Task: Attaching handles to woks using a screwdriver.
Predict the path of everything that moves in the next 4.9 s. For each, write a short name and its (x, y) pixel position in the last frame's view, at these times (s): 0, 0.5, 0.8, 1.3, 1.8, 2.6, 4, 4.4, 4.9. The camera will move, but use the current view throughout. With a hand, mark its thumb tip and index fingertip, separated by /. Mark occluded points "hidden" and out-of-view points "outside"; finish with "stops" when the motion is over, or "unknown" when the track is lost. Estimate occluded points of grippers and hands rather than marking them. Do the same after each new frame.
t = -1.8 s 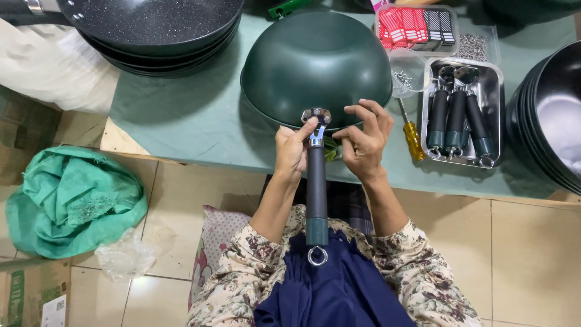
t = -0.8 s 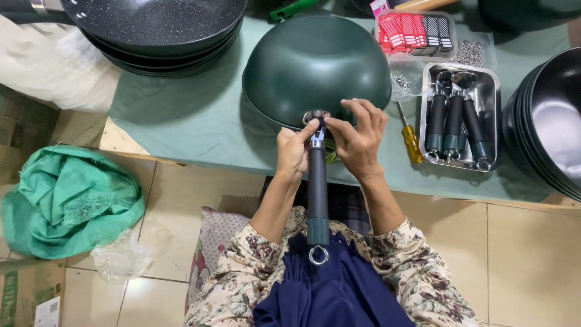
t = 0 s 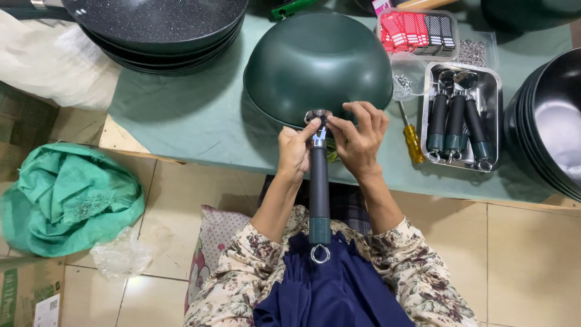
black and green wok handle: (319, 185) (316, 185) (310, 185) (308, 179) (310, 182) (310, 168) stops
left hand: (317, 126)/(309, 121) (315, 126)/(308, 123) (312, 127)/(304, 121) (313, 125)/(302, 125) (315, 138)/(280, 123) (398, 70)/(394, 72) (395, 83)/(394, 77) (419, 139)/(416, 132) (417, 140)/(416, 125)
right hand: (329, 120)/(331, 118) (328, 119)/(333, 120) (323, 120)/(327, 122) (319, 127)/(323, 128) (332, 128)/(333, 126) (396, 78)/(395, 77) (396, 79)/(397, 78) (397, 86)/(399, 81) (395, 88)/(396, 85)

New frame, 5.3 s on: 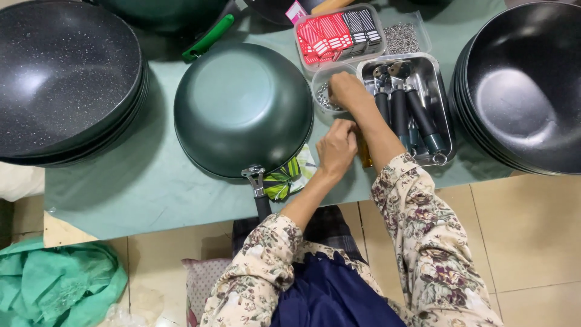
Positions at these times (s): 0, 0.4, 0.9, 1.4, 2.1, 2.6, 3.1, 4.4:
black and green wok handle: (263, 205) (263, 205) (263, 205) (263, 205) (263, 205) (263, 205) (275, 223) (278, 222)
small metal nut: hidden hidden (323, 100) (255, 168) (263, 182) (273, 183) (285, 186) hidden
left hand: (352, 133)/(354, 127) (326, 114)/(329, 106) (320, 108)/(320, 99) (250, 168)/(250, 163) (240, 185)/(245, 177) (243, 178)/(249, 178) (247, 170)/(248, 179) (246, 166)/(246, 177)
right hand: (334, 97)/(332, 95) (332, 97)/(336, 90) (325, 101)/(322, 98) (262, 164)/(255, 160) (265, 183)/(266, 175) (275, 184)/(275, 177) (287, 188)/(286, 181) (265, 175)/(271, 171)

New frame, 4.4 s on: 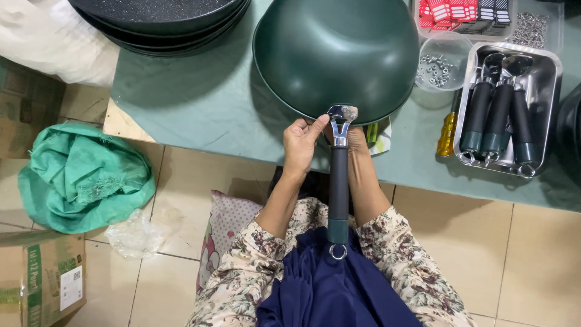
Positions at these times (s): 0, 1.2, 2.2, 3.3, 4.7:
dark green wok: (336, 56) (336, 55) (342, 42) (342, 42) (334, 59)
black and green wok handle: (339, 183) (341, 185) (367, 178) (361, 178) (339, 184)
left hand: (325, 118)/(319, 128) (327, 120)/(321, 133) (344, 100)/(339, 106) (338, 104)/(334, 111) (317, 119)/(317, 139)
right hand: (332, 134)/(339, 132) (370, 156)/(375, 154) (371, 150)/(374, 146) (374, 152)/(375, 148) (352, 154)/(328, 156)

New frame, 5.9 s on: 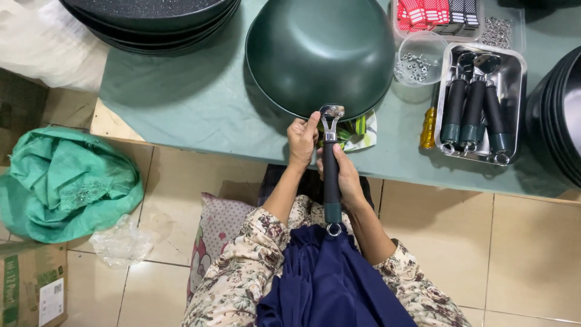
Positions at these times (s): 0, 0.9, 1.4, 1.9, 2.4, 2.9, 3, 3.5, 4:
dark green wok: (320, 55) (325, 22) (321, 28) (321, 28) (319, 26) (320, 25) (321, 26) (321, 24) (319, 33)
black and green wok handle: (330, 173) (340, 145) (327, 155) (328, 153) (330, 151) (331, 152) (332, 151) (335, 150) (327, 157)
left hand: (315, 113)/(310, 127) (319, 73)/(318, 88) (309, 87)/(309, 100) (310, 88)/(307, 102) (310, 86)/(307, 98) (310, 85)/(307, 97) (311, 84)/(306, 96) (313, 81)/(305, 95) (309, 92)/(304, 107)
right hand: (337, 145)/(318, 152) (346, 112)/(346, 107) (326, 104)/(328, 92) (331, 105)/(332, 89) (369, 129)/(369, 110) (372, 139)/(370, 117) (371, 141)/(368, 119) (329, 108)/(325, 83) (327, 121)/(323, 107)

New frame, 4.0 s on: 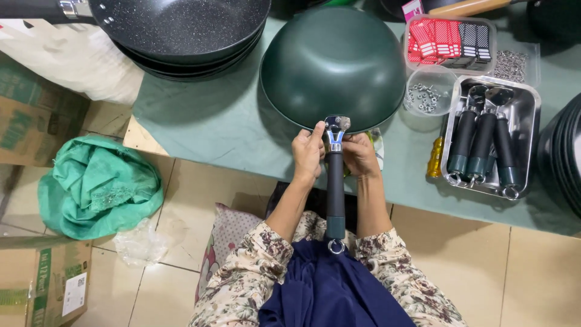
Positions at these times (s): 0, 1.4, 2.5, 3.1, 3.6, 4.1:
black and green wok handle: (335, 184) (341, 188) (338, 186) (336, 186) (354, 176) (357, 175)
small metal nut: hidden hidden hidden (356, 160) (377, 119) (337, 106)
left hand: (321, 122)/(316, 136) (327, 129)/(324, 141) (323, 124)/(321, 141) (324, 122)/(320, 127) (333, 104)/(325, 103) (334, 102)/(326, 101)
right hand: (337, 149)/(334, 136) (335, 140)/(342, 128) (325, 148)/(331, 145) (357, 163)/(357, 159) (373, 125)/(381, 112) (339, 105)/(333, 95)

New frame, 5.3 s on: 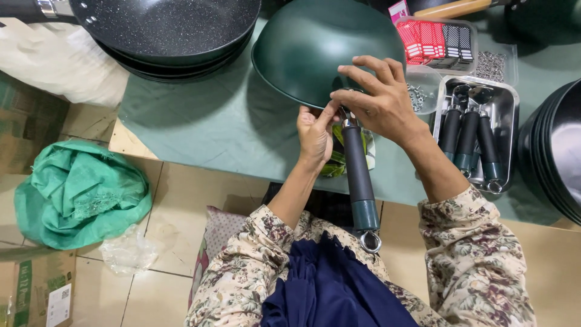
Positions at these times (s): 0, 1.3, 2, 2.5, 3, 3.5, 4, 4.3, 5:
dark green wok: (329, 55) (328, 56) (330, 57) (328, 60) (329, 63) (328, 66) (328, 71) (316, 82) (315, 93)
black and green wok handle: (357, 167) (354, 169) (355, 170) (352, 173) (353, 175) (353, 178) (347, 182) (315, 191) (309, 202)
green leaf-patterned cloth: (345, 153) (345, 153) (345, 153) (345, 153) (345, 153) (345, 153) (345, 153) (352, 189) (391, 168)
left hand: (334, 104)/(323, 95) (331, 105)/(321, 101) (331, 105)/(322, 102) (329, 108)/(319, 105) (328, 112)/(320, 111) (329, 114)/(322, 114) (325, 120)/(318, 119) (306, 137)/(297, 133) (301, 149)/(289, 144)
right hand: (342, 91)/(336, 95) (366, 100)/(352, 116) (362, 99)/(346, 109) (331, 106)/(340, 107) (330, 108)/(340, 113) (332, 114)/(340, 115) (328, 120)/(336, 121) (367, 143)/(369, 141) (406, 152)/(400, 146)

